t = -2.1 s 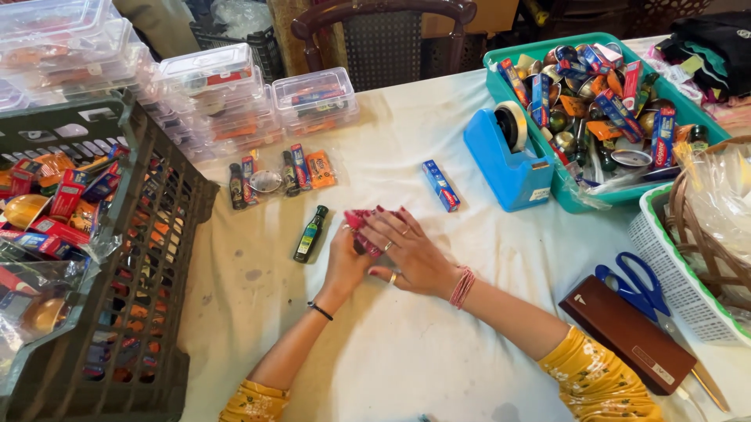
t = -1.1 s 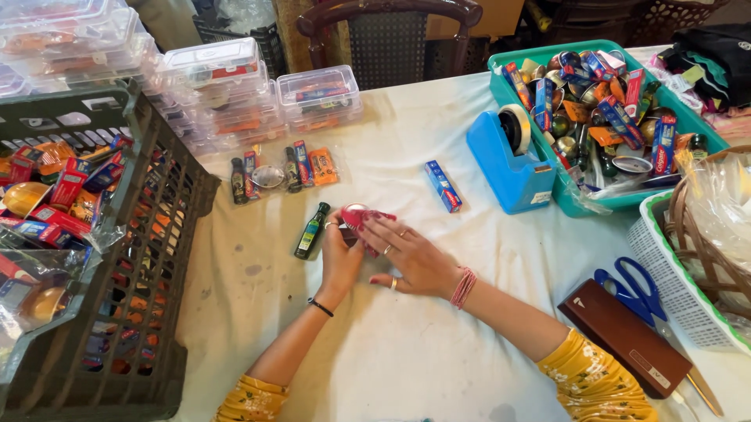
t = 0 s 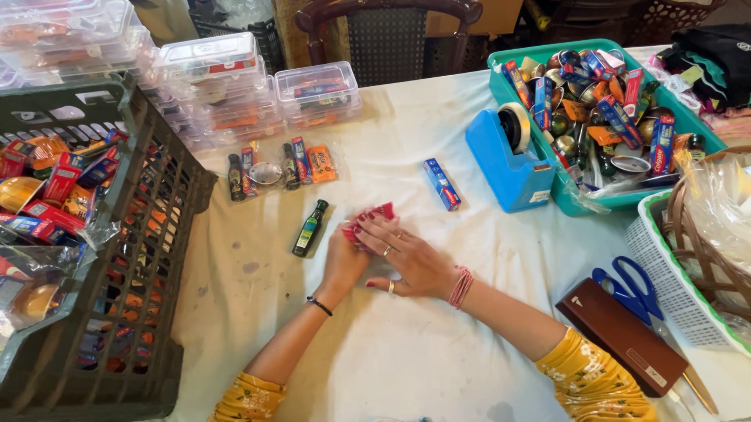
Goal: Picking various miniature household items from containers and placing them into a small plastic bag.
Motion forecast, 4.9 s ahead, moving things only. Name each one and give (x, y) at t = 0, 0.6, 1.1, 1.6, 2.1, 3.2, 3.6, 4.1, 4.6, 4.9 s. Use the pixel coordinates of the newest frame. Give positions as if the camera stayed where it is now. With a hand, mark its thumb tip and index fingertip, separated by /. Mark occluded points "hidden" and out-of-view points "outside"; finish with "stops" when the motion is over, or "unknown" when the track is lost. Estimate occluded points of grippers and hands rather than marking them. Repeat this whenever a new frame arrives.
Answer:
red patterned cloth: (371, 219) (373, 219) (374, 215) (362, 217) (372, 200) (365, 199) (364, 216) (380, 211) (365, 213) (370, 213)
copper coffee capsule with foil lid: hidden (366, 224) (357, 217) (352, 232) (369, 229) (367, 233) (371, 232) (376, 231) (367, 228) (362, 226)
right hand: (368, 282)/(361, 227) (373, 267)/(377, 210) (374, 267)/(374, 214) (371, 275)/(370, 223) (371, 268)/(368, 219) (371, 272)/(366, 219) (371, 270)/(367, 218) (396, 232)/(387, 204) (395, 252)/(372, 229) (397, 246)/(378, 225)

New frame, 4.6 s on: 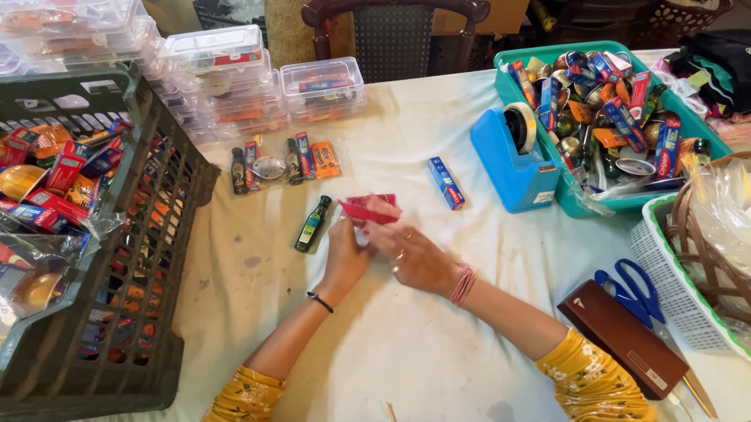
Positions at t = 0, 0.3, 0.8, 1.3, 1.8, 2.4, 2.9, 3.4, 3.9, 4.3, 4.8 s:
red patterned cloth: (367, 211) (373, 211) (372, 217) (388, 218) (399, 216) (383, 213) (386, 216) (389, 216) (379, 219) (398, 213) (386, 216)
copper coffee capsule with foil lid: (370, 226) (365, 224) (374, 230) (384, 237) (398, 245) (366, 219) (373, 230) (371, 226) (371, 222) (394, 243) (375, 225)
left hand: (379, 237)/(368, 214) (381, 238)/(366, 210) (376, 236)/(366, 206) (387, 248)/(382, 214) (394, 242)/(387, 218) (380, 229)/(364, 203) (384, 236)/(372, 209) (385, 234)/(371, 211) (380, 232)/(376, 205) (405, 258)/(384, 207) (386, 234)/(367, 198)
right hand: (397, 250)/(375, 227) (400, 245)/(381, 223) (388, 248)/(374, 231) (394, 234)/(389, 223) (405, 220)/(401, 200) (395, 228)/(392, 212) (395, 227)/(398, 216) (396, 226)/(400, 217) (395, 246)/(387, 210) (407, 223)/(402, 234) (397, 229)/(390, 211)

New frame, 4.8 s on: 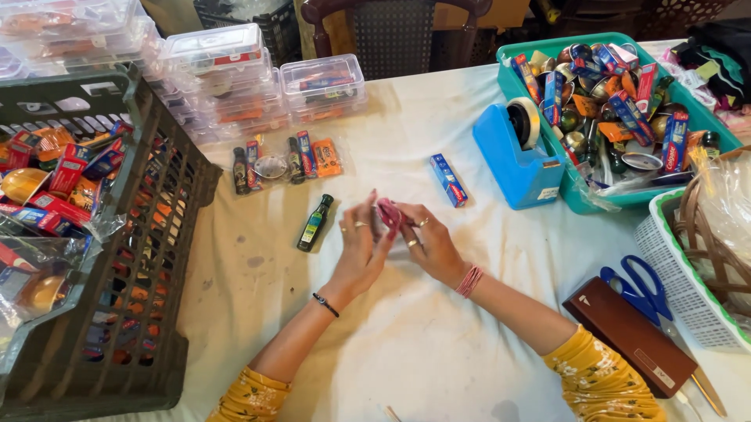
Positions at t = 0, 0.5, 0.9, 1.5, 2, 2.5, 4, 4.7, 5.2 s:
red patterned cloth: (388, 215) (384, 220) (393, 209) (386, 208) (382, 212) (385, 207) (420, 201) (410, 222) (423, 219)
copper coffee capsule with foil lid: (378, 224) (377, 223) (379, 212) (381, 218) (379, 216) (376, 214) hidden (456, 206) (456, 206)
miniature dark green bottle: (315, 223) (315, 223) (315, 223) (315, 223) (315, 223) (315, 223) (318, 218) (408, 243) (415, 242)
left hand: (389, 233)/(370, 196) (379, 235)/(362, 192) (383, 229)/(357, 189) (386, 238)/(374, 199) (386, 240)/(374, 197) (387, 235)/(372, 196) (348, 229)/(323, 193) (403, 257)/(401, 225) (416, 263)/(413, 237)
right hand: (400, 228)/(393, 210) (401, 227)/(388, 204) (403, 224)/(394, 206) (401, 225)/(392, 209) (396, 233)/(385, 217) (404, 225)/(394, 209) (435, 216)/(429, 193) (423, 207)/(408, 213) (433, 199)/(417, 219)

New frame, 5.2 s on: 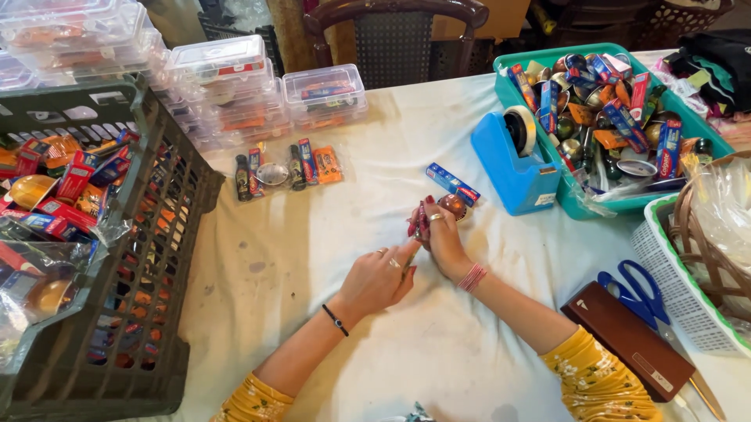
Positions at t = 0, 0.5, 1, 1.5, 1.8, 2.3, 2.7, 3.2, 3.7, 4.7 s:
red patterned cloth: (419, 223) (425, 218) (424, 227) (411, 219) (410, 222) (412, 221) (409, 225) (400, 236) (414, 220) (390, 239)
miniature dark green bottle: (411, 244) (413, 251) (406, 230) (404, 244) (401, 224) (399, 224) (397, 219) (385, 232) (393, 241) (401, 222)
left hand: (412, 265)/(409, 239) (421, 275)/(414, 234) (409, 262)/(389, 259) (411, 266)/(390, 264) (398, 256)/(382, 256) (404, 257)/(384, 264) (407, 256)/(384, 265) (377, 242)/(380, 211) (382, 249)/(376, 230) (387, 250)/(393, 257)
right hand: (429, 203)/(414, 223) (436, 198)/(419, 214) (435, 200)/(415, 219) (420, 207)/(404, 223) (400, 230)/(397, 233) (403, 228)/(399, 225) (404, 230)/(400, 227) (395, 246)/(392, 244) (409, 224)/(404, 234) (400, 242)/(381, 220)

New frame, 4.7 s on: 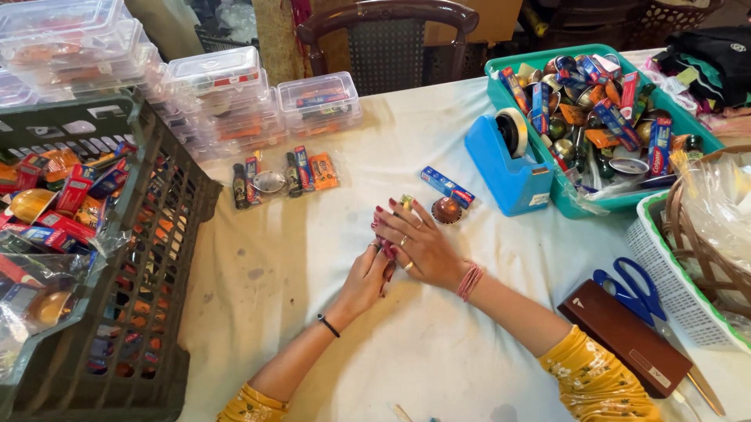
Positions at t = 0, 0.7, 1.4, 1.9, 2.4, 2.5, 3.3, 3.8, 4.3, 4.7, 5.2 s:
red patterned cloth: (386, 240) (406, 226) (383, 264) (380, 270) (380, 255) (388, 248) (397, 249) (407, 224) (412, 242) (413, 240) (407, 235)
miniature dark green bottle: (397, 223) (400, 238) (395, 241) (392, 243) (382, 247) (379, 248) (382, 233) (366, 233) (396, 248) stops
left hand: (384, 251)/(390, 258) (380, 244)/(393, 266) (373, 244)/(385, 268) (371, 242)/(383, 268) (370, 244)/(380, 265) (368, 241)/(372, 266) (388, 244)/(378, 239) (362, 236)/(370, 232) (407, 260)/(398, 237) (406, 255)/(396, 235) (400, 251)/(390, 235)
right hand: (396, 243)/(377, 222) (411, 226)/(402, 225) (391, 254)/(385, 235) (404, 238)/(402, 233) (392, 260)/(380, 234) (391, 259)/(383, 232) (396, 232)/(387, 246) (427, 208)/(402, 227) (417, 210)/(401, 229) (414, 216)/(400, 228) (400, 227)/(394, 229)

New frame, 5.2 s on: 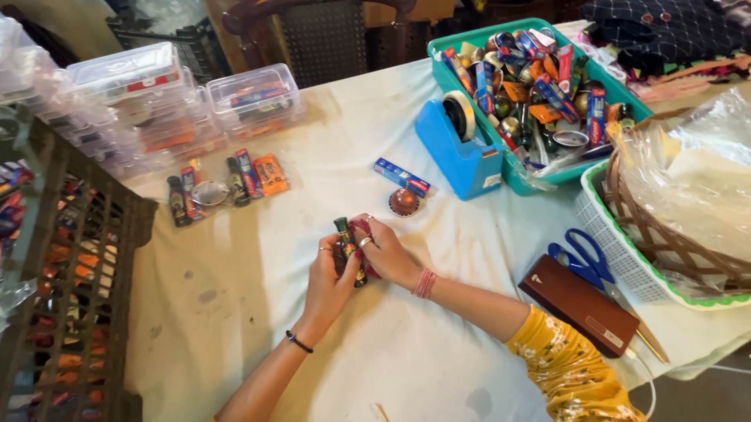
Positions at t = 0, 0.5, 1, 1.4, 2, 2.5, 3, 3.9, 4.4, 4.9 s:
red patterned cloth: (361, 237) (353, 236) (376, 215) (394, 199) (408, 197) (412, 204) stops
copper coffee capsule with foil lid: (404, 202) (404, 202) (404, 202) (383, 219) (349, 248) (350, 253) (350, 253) (350, 253) (350, 253) hidden
miniature dark green bottle: (350, 251) (343, 252) (339, 250) (339, 246) (316, 227) (310, 230) stops
miniature blue toothpaste box: (402, 177) (402, 177) (402, 177) (391, 175) (335, 216) (332, 221) stops
small clear plastic bag: hidden hidden hidden hidden hidden hidden (718, 115) (727, 114) (748, 108) (506, 113)
left hand: (357, 253)/(345, 238) (349, 251)/(338, 239) (345, 251)/(327, 230) (344, 249)/(317, 225) (370, 268)/(357, 220) (366, 271)/(360, 233) (366, 271)/(362, 232) (365, 268)/(360, 232) (366, 270)/(362, 233) (346, 296)/(334, 247)
right hand: (355, 228)/(350, 231) (352, 232)/(345, 227) (361, 230)/(357, 211) (381, 212)/(404, 183) (405, 205)/(420, 177) (711, 67)/(726, 63) (740, 116)/(750, 105) (744, 95)/(749, 107) outside (508, 116)/(498, 96)

